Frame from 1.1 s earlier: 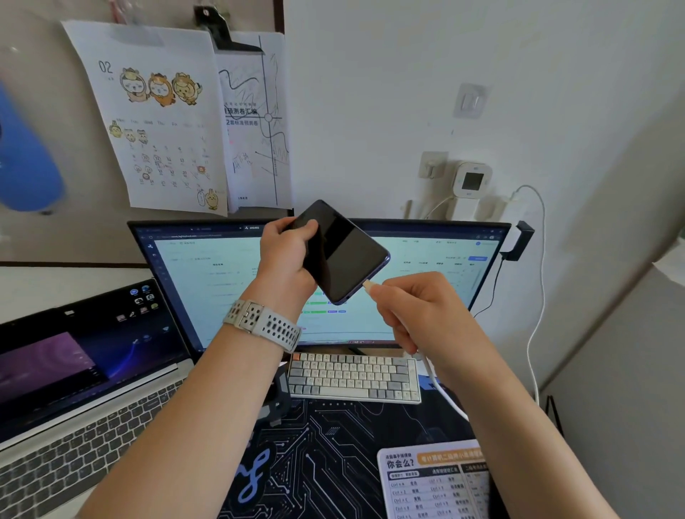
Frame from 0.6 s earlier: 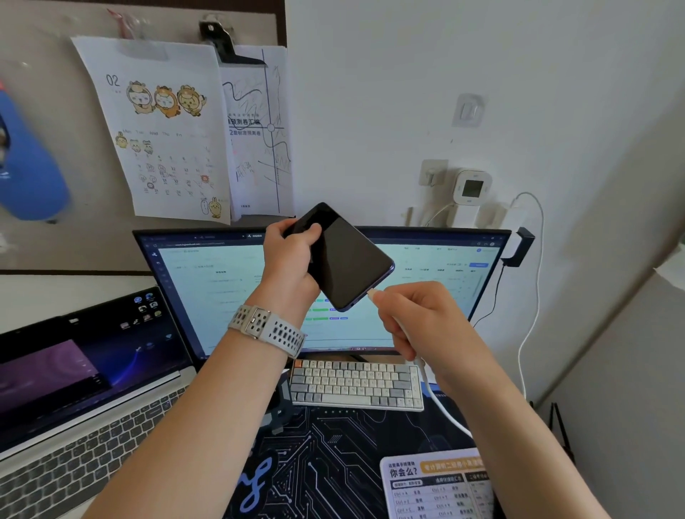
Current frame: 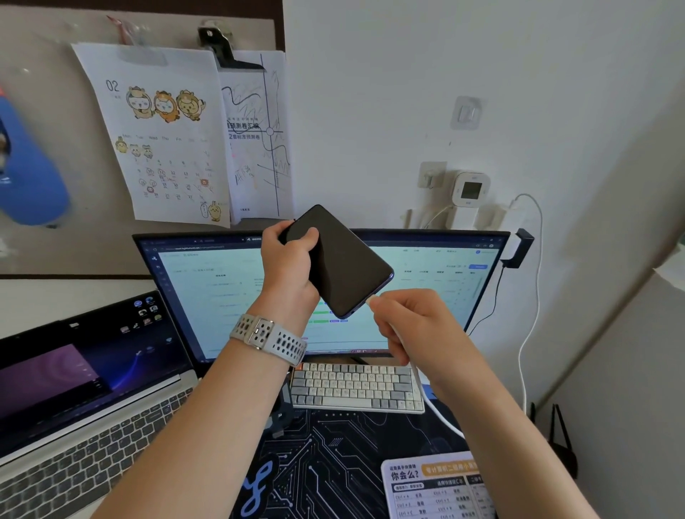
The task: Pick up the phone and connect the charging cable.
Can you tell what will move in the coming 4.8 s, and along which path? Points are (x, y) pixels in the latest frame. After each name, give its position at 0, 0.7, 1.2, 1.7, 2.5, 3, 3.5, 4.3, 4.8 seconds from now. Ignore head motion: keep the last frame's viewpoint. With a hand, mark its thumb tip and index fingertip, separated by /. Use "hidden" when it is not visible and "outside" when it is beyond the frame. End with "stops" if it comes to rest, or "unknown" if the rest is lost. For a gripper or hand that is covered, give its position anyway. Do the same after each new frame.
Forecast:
black smartphone: (337, 261) (337, 266) (348, 305) (348, 303) (346, 304) (344, 303) (343, 309) (325, 443) (331, 483)
white charging cable: (444, 419) (435, 448) (454, 409) (463, 421) (465, 418) (469, 418) (469, 420) (469, 465) (459, 485)
left hand: (315, 229)/(299, 220) (307, 203)/(310, 204) (274, 216)/(351, 222) (272, 213)/(350, 222) (279, 218)/(346, 224) (283, 221)/(342, 224) (289, 228)/(341, 231) (306, 370)/(327, 381) (310, 411)/(310, 429)
right hand: (371, 299)/(400, 334) (353, 329)/(357, 368) (334, 381)/(317, 390) (336, 380)/(319, 389) (335, 380)/(319, 390) (335, 379)/(319, 391) (337, 385)/(321, 396) (347, 437)/(328, 455) (344, 476)/(335, 494)

